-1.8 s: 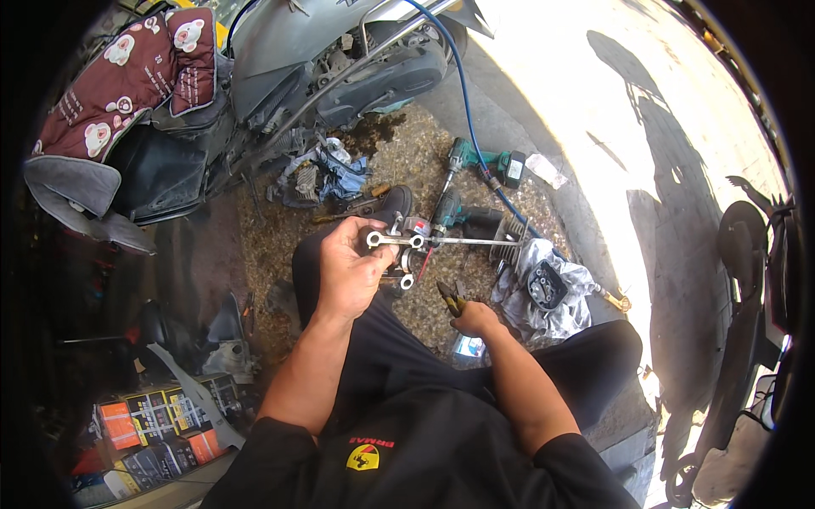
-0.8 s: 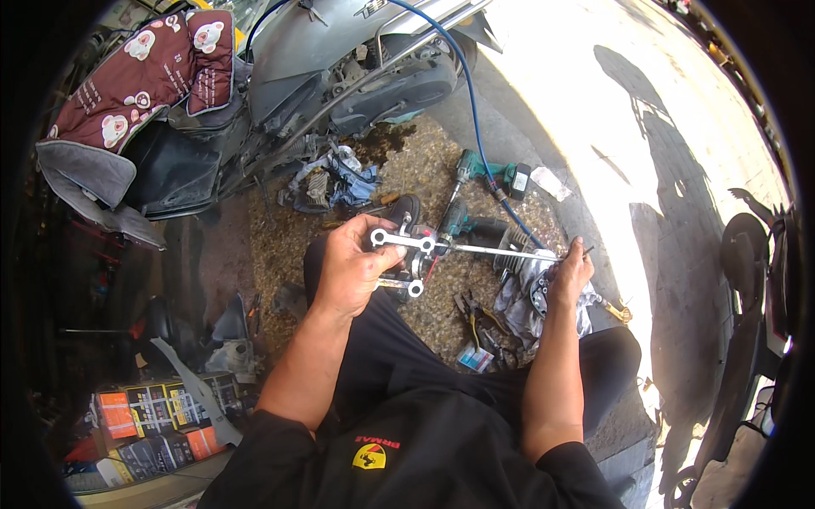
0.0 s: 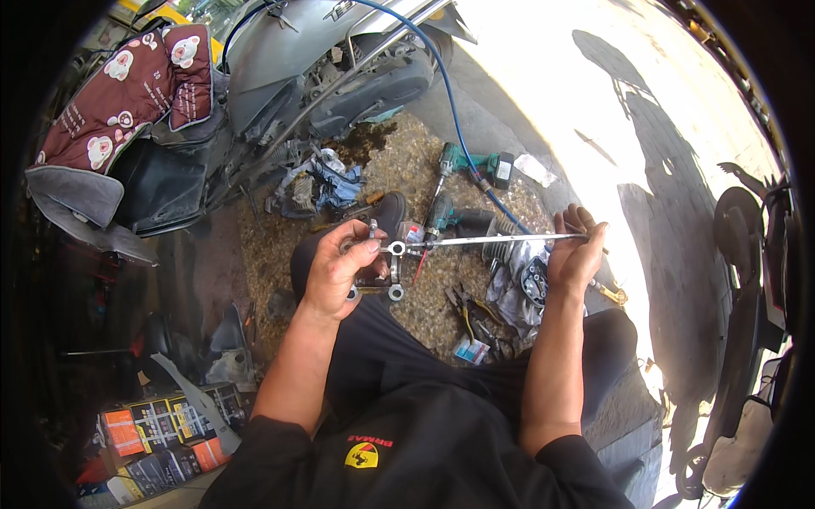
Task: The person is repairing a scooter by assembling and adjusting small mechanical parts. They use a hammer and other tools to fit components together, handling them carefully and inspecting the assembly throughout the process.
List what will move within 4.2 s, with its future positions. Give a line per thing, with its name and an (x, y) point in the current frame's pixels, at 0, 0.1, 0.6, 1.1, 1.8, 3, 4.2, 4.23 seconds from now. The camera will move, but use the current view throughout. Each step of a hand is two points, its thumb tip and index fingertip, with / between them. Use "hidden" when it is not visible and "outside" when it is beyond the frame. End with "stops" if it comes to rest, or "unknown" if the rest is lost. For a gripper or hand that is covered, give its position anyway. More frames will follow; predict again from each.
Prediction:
metal rocker arm holder bracket: (376, 267) (376, 268) (382, 262) (376, 268) (394, 279) (378, 268) (369, 261) (370, 259)
long T-handle wrench: (507, 238) (508, 240) (524, 237) (532, 249) (549, 233) (516, 216) (537, 226) (538, 229)
left hand: (374, 245)/(379, 237) (372, 244)/(378, 236) (363, 231)/(374, 233) (358, 232)/(364, 227) (380, 241)/(385, 250) (359, 228)/(367, 234) (343, 227)/(355, 234) (345, 226)/(357, 233)
right hand: (607, 228)/(579, 210) (614, 230)/(589, 208) (659, 216)/(649, 214) (627, 229)/(589, 219) (668, 193)/(665, 170) (527, 205)/(532, 192) (558, 218)/(565, 210) (558, 220)/(566, 212)

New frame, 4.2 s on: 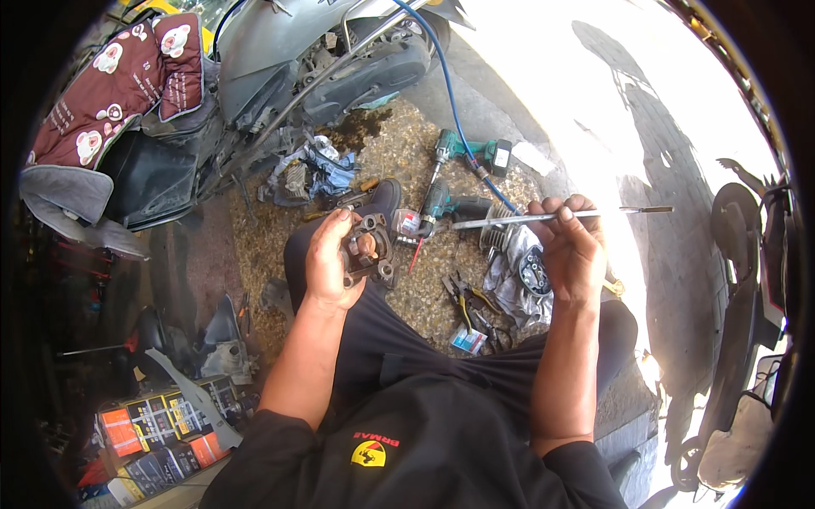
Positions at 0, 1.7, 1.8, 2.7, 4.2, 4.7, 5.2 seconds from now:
metal rocker arm holder bracket: (367, 248) (379, 241) (380, 240) (382, 234) (397, 207) (385, 184) (375, 120)
long T-handle wrench: (541, 218) (542, 226) (542, 226) (517, 226) (497, 222) (444, 206) (421, 130)
left hand: (340, 213)/(353, 221) (351, 203)/(370, 209) (352, 202)/(370, 209) (362, 190)/(370, 202) (373, 178)/(385, 180) (372, 163)/(378, 164) (366, 107)/(369, 102)
right hand: (563, 209)/(570, 202) (565, 216)/(562, 210) (564, 215)/(560, 211) (536, 211)/(531, 213) (422, 239)/(413, 220) (451, 217)/(463, 199) (467, 318)/(476, 311)

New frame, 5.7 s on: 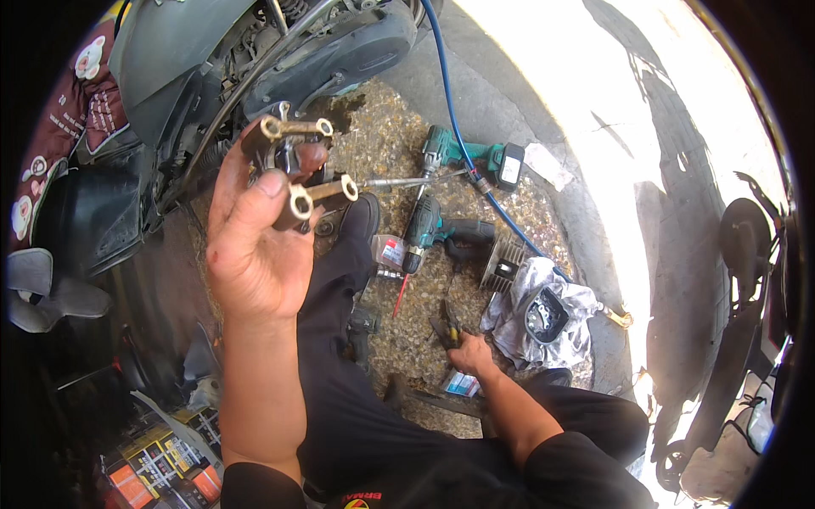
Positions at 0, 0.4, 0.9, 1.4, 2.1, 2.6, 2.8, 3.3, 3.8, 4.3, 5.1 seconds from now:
metal rocker arm holder bracket: (297, 163) (285, 132) (145, 35) (359, 151) hidden hidden outside (618, 464) (567, 463) outside outside
long T-handle wrench: (397, 182) (370, 244) (437, 410) (442, 426) outside (490, 494) (495, 494) (503, 465) (516, 454) (457, 487) (521, 483)
yellow and black handled pliers: (452, 331) (463, 246) (495, 322) (458, 363) (497, 393) (496, 378) (563, 408) (537, 449) (522, 392) (480, 425) (496, 490)
left hand: (270, 181)/(271, 120) (319, 171)/(249, 71) unknown
right hand: (454, 351)/(459, 341) (461, 287)/(467, 271) (468, 320)/(483, 301) (435, 356)/(444, 331) (467, 367)/(479, 334) (461, 367)/(475, 352) (474, 400)/(497, 381) (455, 432)/(478, 419) (447, 394)/(464, 361) (442, 426)/(441, 403) (472, 456)/(474, 411)

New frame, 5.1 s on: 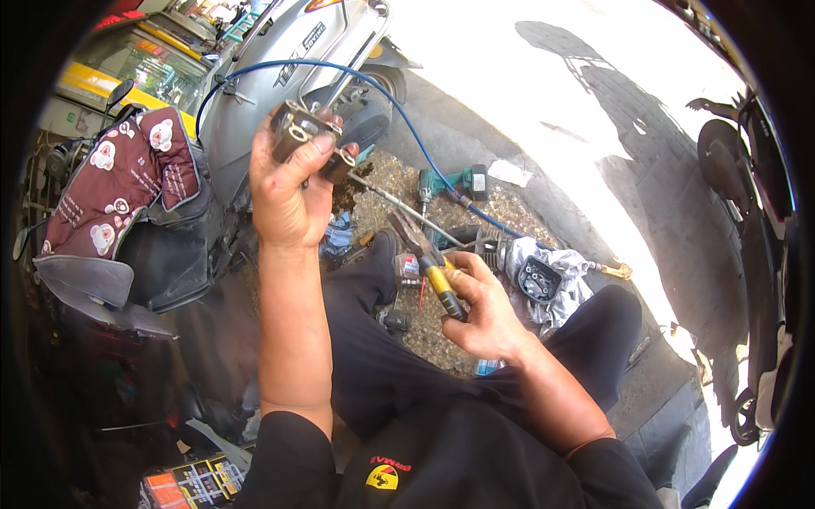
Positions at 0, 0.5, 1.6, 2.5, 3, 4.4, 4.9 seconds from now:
metal rocker arm holder bracket: (312, 140) (346, 89) (407, 135) (381, 164) (348, 159) (348, 171) (337, 203)
long T-handle wrench: (410, 211) (395, 202) (436, 236) (436, 256) (426, 241) (425, 247) (415, 270)
yellow and black handled pliers: (430, 265) (459, 250) (487, 240) (494, 243) (462, 251) (462, 284) (456, 259)
left hand: (324, 139)/(303, 103) (387, 90)/(335, 30) (452, 152)/(406, 91) (410, 181)/(389, 116) (363, 167)/(352, 109) (361, 181)/(345, 120) (325, 231)/(338, 141)
right hand: (452, 319)/(437, 272) (464, 297)/(466, 276) (479, 300)/(483, 285) (481, 292)/(484, 287) (463, 314)/(469, 300) (460, 331)/(464, 319) (449, 304)/(457, 286)

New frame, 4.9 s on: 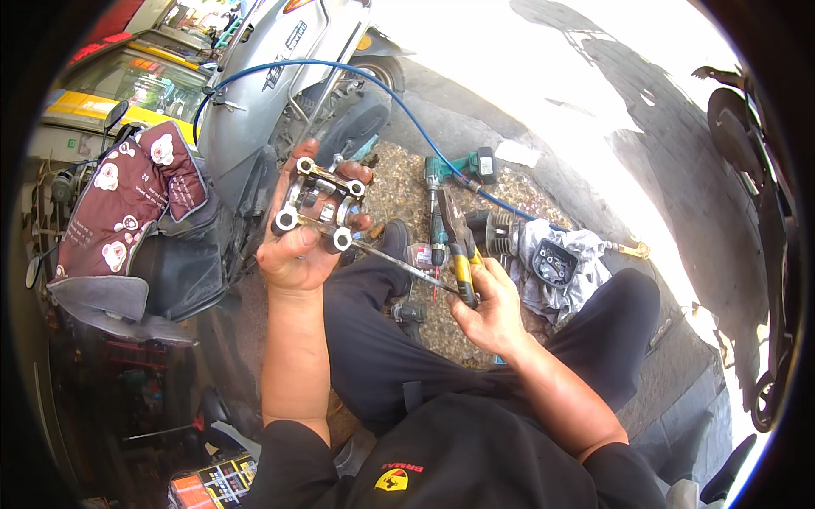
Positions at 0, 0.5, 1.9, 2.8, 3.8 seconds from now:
metal rocker arm holder bracket: (320, 205) (338, 207) (326, 144) (330, 160) (364, 159)
long T-handle wrench: (407, 267) (401, 260) (408, 225) (412, 228) hidden
yellow and black handled pliers: (460, 249) (435, 230) (452, 261) (445, 201) (426, 134)
left hand: (308, 236)/(317, 141) (327, 239)/(331, 146) (344, 159)/(313, 84) (338, 161)/(317, 111) (359, 148)/(360, 124)
right hand: (455, 297)/(462, 278) (427, 285)/(432, 270) (443, 306)/(453, 302) (427, 265)/(442, 242) (397, 211)/(406, 187)

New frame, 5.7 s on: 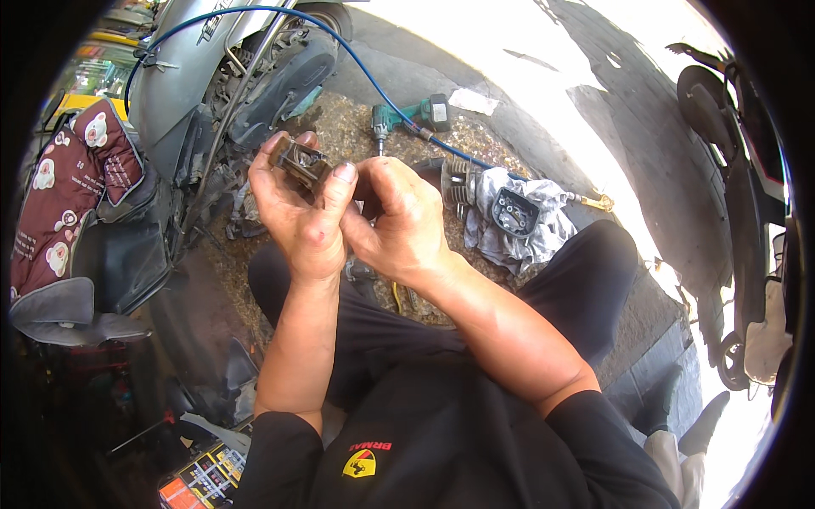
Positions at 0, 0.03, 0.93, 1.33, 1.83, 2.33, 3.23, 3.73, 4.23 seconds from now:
metal rocker arm holder bracket: (303, 165) (302, 166) (295, 162) (275, 157) (271, 151) (256, 156) (201, 206) (198, 230) (216, 194)
long T-handle wrench: hidden hidden (366, 194) (352, 192) (342, 180) (319, 178) (275, 176) (279, 197) (284, 174)
small metal rocker arm: hidden hidden (401, 203) (471, 203) (456, 208) (448, 255) hidden hidden hidden
red and white plastic parts packet: (369, 209) (369, 209) (369, 209) (369, 209) (369, 209) (369, 209) (369, 209) (372, 217) (396, 142)
left hand: (342, 168)/(283, 136) (341, 168)/(283, 136) (295, 152)/(271, 128) (276, 146)/(257, 124) (278, 141)/(250, 123) (244, 154)/(245, 130) (158, 217)/(171, 173) (159, 233)/(166, 206) (189, 205)/(190, 184)
right hand: (344, 201)/(362, 189) (344, 201)/(362, 190) (409, 192)/(410, 191) (469, 198)/(470, 198) (468, 202)/(467, 200) (454, 248)/(456, 249) (418, 239)/(421, 234) (380, 216)/(380, 214) (414, 147)/(413, 147)

